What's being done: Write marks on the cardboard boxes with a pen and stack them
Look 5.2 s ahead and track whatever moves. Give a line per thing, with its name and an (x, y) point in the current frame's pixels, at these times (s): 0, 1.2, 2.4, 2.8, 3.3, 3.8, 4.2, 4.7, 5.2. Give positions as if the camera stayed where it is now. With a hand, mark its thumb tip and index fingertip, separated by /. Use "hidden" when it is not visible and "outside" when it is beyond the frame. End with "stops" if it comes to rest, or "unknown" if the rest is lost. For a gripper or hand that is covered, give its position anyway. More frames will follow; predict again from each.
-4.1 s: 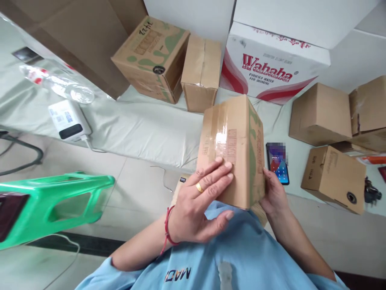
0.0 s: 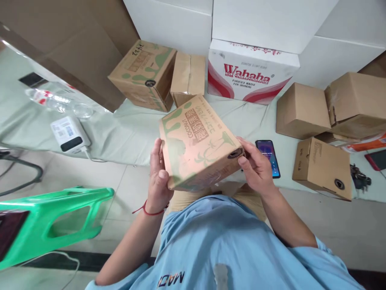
green-printed coconut cardboard box: (200, 143) (218, 128) (222, 128) (223, 128) (223, 128) (223, 128) (223, 128) (220, 128) (218, 126)
pen with black grip: hidden (271, 169) (259, 184) (259, 182) (266, 184) (264, 183) (261, 184) (254, 166) (250, 160)
left hand: (162, 171)/(162, 139) (225, 163)/(230, 145) (229, 164)/(232, 137) (229, 164)/(233, 137) (227, 164)/(232, 137) (227, 164)/(233, 137) (227, 163)/(231, 136) (228, 164)/(233, 137) (228, 163)/(235, 139)
right hand: (239, 159)/(235, 140) (268, 171)/(263, 165) (240, 171)/(237, 169) (240, 170)/(238, 169) (246, 170)/(245, 167) (245, 169)/(245, 168) (241, 171)/(240, 169) (254, 159)/(245, 155) (255, 167)/(273, 160)

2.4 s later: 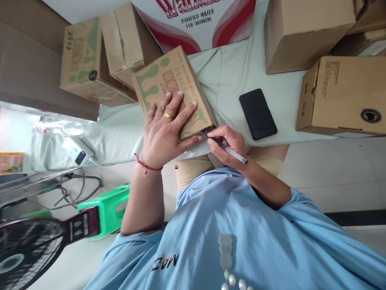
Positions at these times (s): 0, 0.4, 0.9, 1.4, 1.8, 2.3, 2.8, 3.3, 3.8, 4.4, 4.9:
green-printed coconut cardboard box: (173, 95) (173, 94) (173, 95) (173, 95) (174, 95) (174, 98) (175, 99) (177, 98) (174, 94) (174, 94) (177, 102)
pen with black grip: (228, 150) (230, 148) (236, 149) (235, 148) (231, 150) (235, 130) (228, 123) stops
black smartphone: (258, 114) (258, 114) (258, 114) (258, 114) (258, 114) (258, 114) (257, 114) (254, 123) (217, 147) (216, 151) (264, 122)
left hand: (202, 136)/(195, 103) (201, 136)/(195, 102) (200, 137)/(194, 102) (200, 136)/(195, 102) (200, 136)/(194, 102) (201, 137)/(195, 102) (199, 136)/(195, 104) (198, 136)/(194, 109) (197, 136)/(195, 107) (196, 136)/(195, 106) (183, 137)/(175, 109)
right hand: (208, 141)/(207, 139) (212, 139)/(211, 138) (217, 138)/(217, 135) (218, 137)/(218, 136) (212, 140)/(212, 138) (238, 121)/(228, 119) (248, 130)/(269, 113) (246, 140)/(265, 121) (215, 168)/(234, 143) (213, 168)/(231, 145) (252, 137)/(274, 120)

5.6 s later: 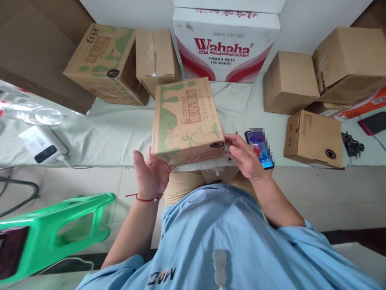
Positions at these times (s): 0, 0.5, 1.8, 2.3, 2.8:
green-printed coconut cardboard box: (188, 122) (202, 138) (341, 130) stops
plain taped cardboard box: (157, 59) (157, 59) (157, 59) (160, 67) (173, 122)
left hand: (145, 149)/(173, 144) (177, 171)/(175, 160) (151, 112)/(141, 107) (172, 117)/(163, 99) (160, 154)/(169, 143)
right hand: (226, 148)/(220, 140) (240, 168)/(230, 145) (232, 135)/(224, 131) (180, 105)/(179, 85) (215, 139)/(212, 132)

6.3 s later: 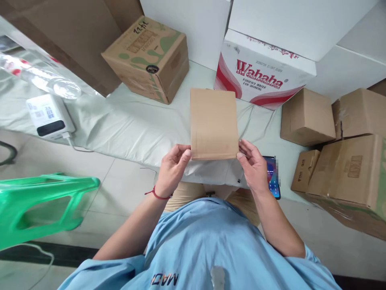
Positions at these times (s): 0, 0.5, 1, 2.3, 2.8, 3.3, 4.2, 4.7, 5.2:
plain taped cardboard box: (213, 125) (238, 133) (213, 162) (206, 155) stops
pen with black grip: hidden hidden hidden (275, 149) (251, 136) (245, 139) (253, 145) (253, 142) (250, 135)
left hand: (193, 150)/(192, 148) (200, 168)/(198, 151) (173, 158)/(191, 168) (224, 170)/(230, 155) unknown
right hand: (237, 154)/(238, 141) (237, 173)/(235, 162) (248, 169)/(247, 153) (275, 145)/(270, 146) (235, 128)/(238, 130) (232, 131)/(233, 133) (240, 136)/(241, 138) (240, 134)/(241, 136) (235, 127)/(237, 130)

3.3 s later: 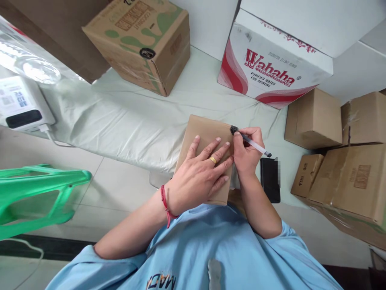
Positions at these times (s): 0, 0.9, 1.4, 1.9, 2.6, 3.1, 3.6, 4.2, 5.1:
plain taped cardboard box: (205, 159) (207, 159) (207, 159) (207, 159) (207, 159) (208, 161) (209, 165) (226, 161) (222, 160)
pen with black grip: (252, 143) (261, 150) (262, 147) (259, 140) (266, 151) (246, 159) stops
black smartphone: (271, 180) (271, 180) (271, 180) (271, 180) (271, 180) (269, 178) (266, 178) (276, 168) (265, 163)
left hand: (227, 175)/(235, 159) (227, 176)/(234, 159) (227, 175)/(234, 159) (228, 175)/(234, 160) (227, 176)/(234, 159) (216, 178)/(225, 167) (203, 207)/(215, 174) (224, 200)/(234, 173) (230, 205)/(238, 173)
right hand: (239, 133)/(239, 135) (247, 139)/(247, 141) (247, 137)/(248, 139) (242, 129)/(243, 132) (256, 139)/(254, 136) (263, 173)/(274, 162) (254, 181)/(273, 177) (256, 173)/(277, 165) (235, 172)/(267, 159)

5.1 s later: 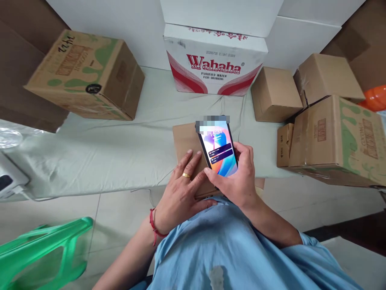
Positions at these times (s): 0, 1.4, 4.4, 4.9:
plain taped cardboard box: (196, 160) (166, 149) (249, 107) (249, 107)
green-printed cardboard box marked 2422: (87, 75) (87, 75) (155, 117) (157, 120)
black smartphone: (218, 149) (254, 156) (241, 164) (241, 159)
left hand: (216, 198)/(213, 166) (147, 168)/(150, 160) (162, 167)/(146, 139) (104, 149)/(128, 151)
right hand: (206, 166)/(230, 145) (245, 165)/(260, 155) (237, 176)/(248, 161) (224, 163)/(227, 153)

